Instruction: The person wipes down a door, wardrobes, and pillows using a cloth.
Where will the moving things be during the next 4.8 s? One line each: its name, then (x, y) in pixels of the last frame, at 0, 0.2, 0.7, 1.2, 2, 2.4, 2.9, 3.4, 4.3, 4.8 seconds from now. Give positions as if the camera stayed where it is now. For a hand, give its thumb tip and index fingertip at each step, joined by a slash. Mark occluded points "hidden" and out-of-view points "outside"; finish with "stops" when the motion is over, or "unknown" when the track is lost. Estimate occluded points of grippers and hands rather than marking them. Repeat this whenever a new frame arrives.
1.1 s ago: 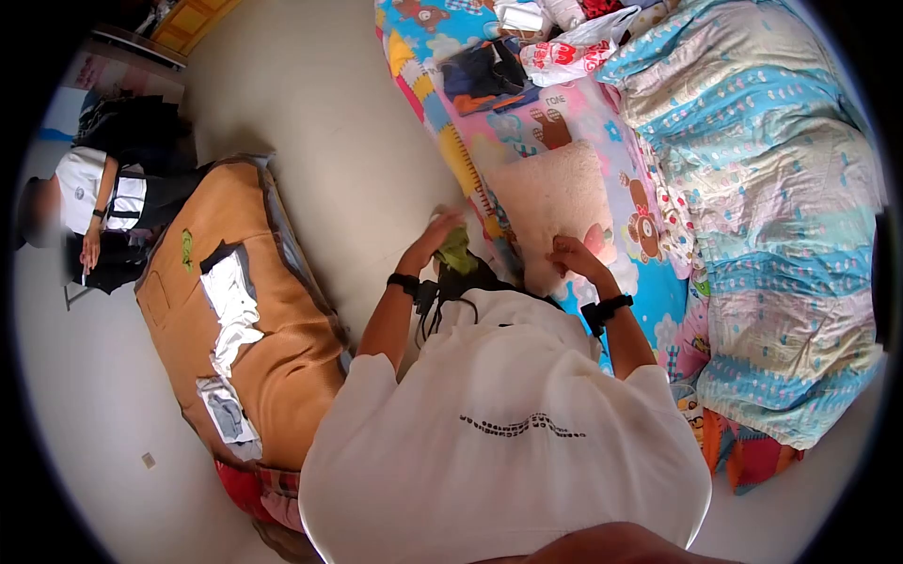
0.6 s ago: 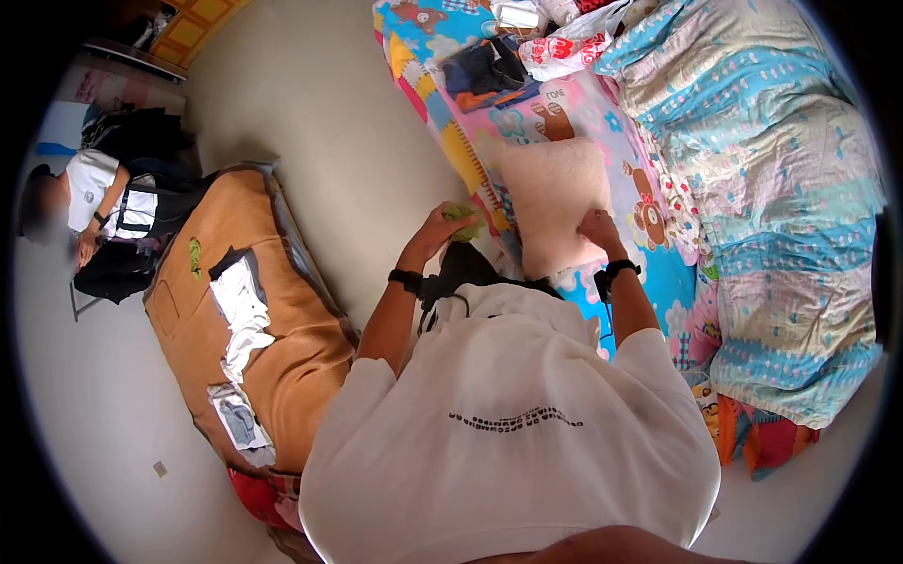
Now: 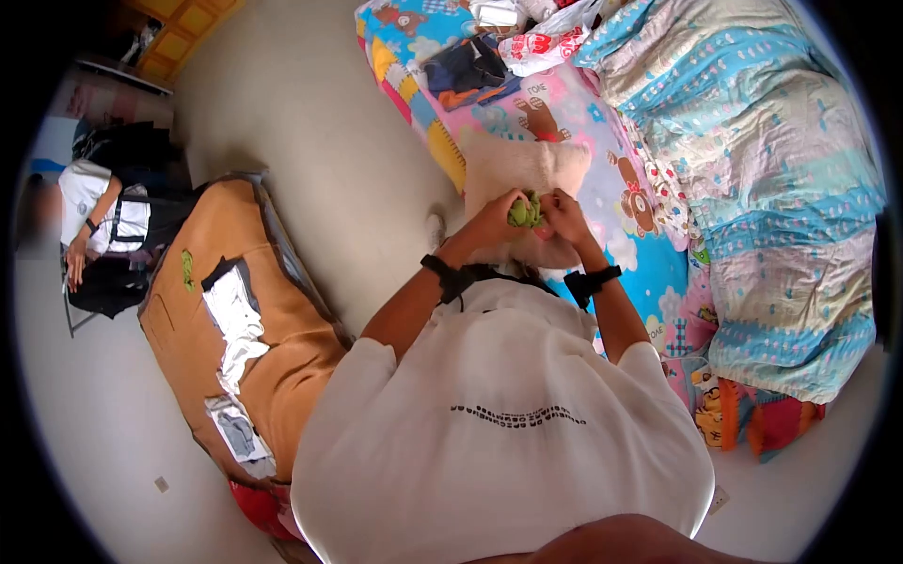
fluffy pink pillow: (519, 186) (526, 218) (565, 249) (566, 239) (585, 236) (572, 235) (572, 244) (586, 242) (584, 189) (521, 187)
green cleaning cloth: (525, 211) (553, 217) (549, 234) (537, 218) (597, 243) (541, 202) (573, 231) (623, 216) (567, 156) (430, 202)
left hand: (528, 231)/(525, 209) (555, 244)/(556, 219) (553, 249)/(550, 230) (542, 232)/(547, 214) (595, 247)/(609, 243) (537, 217)/(543, 211) (577, 253)/(586, 241) (608, 222)/(633, 225) (569, 164)/(579, 145) (435, 192)/(433, 184)
right hand: (545, 205)/(546, 204) (574, 221)/(575, 223) (561, 263)/(565, 260) (569, 254)/(567, 231) (589, 287)/(601, 245) (585, 283)/(606, 235) (573, 281)/(594, 245) (590, 270)/(593, 267) (589, 229)/(581, 232) (566, 217)/(563, 203)

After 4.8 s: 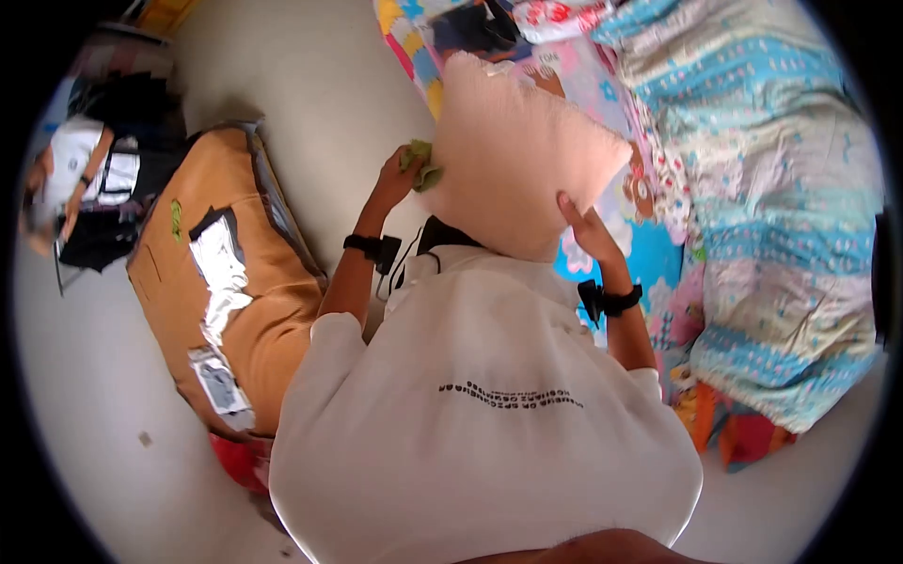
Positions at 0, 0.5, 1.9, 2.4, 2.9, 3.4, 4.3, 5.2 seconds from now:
fluffy pink pillow: (515, 158) (428, 209) (389, 319) (329, 395) (420, 449) (413, 431) (402, 364) (356, 395)
green cleaning cloth: (419, 164) (369, 196) (344, 354) (355, 444) (407, 503) (417, 487) (389, 429) (349, 458)
left hand: (424, 153)/(423, 145) (375, 183)/(356, 164) (345, 348)/(330, 337) (361, 437)/(339, 437) (420, 490)/(398, 504) (425, 475)/(409, 485) (389, 428)/(387, 428) (350, 456)/(338, 463)
right hand: (560, 196)/(559, 180) (470, 237)/(476, 226) (443, 307)/(435, 278) (374, 360)/(375, 344) (414, 435)/(412, 421) (413, 416)/(404, 405) (370, 350)/(376, 341) (344, 387)/(346, 377)

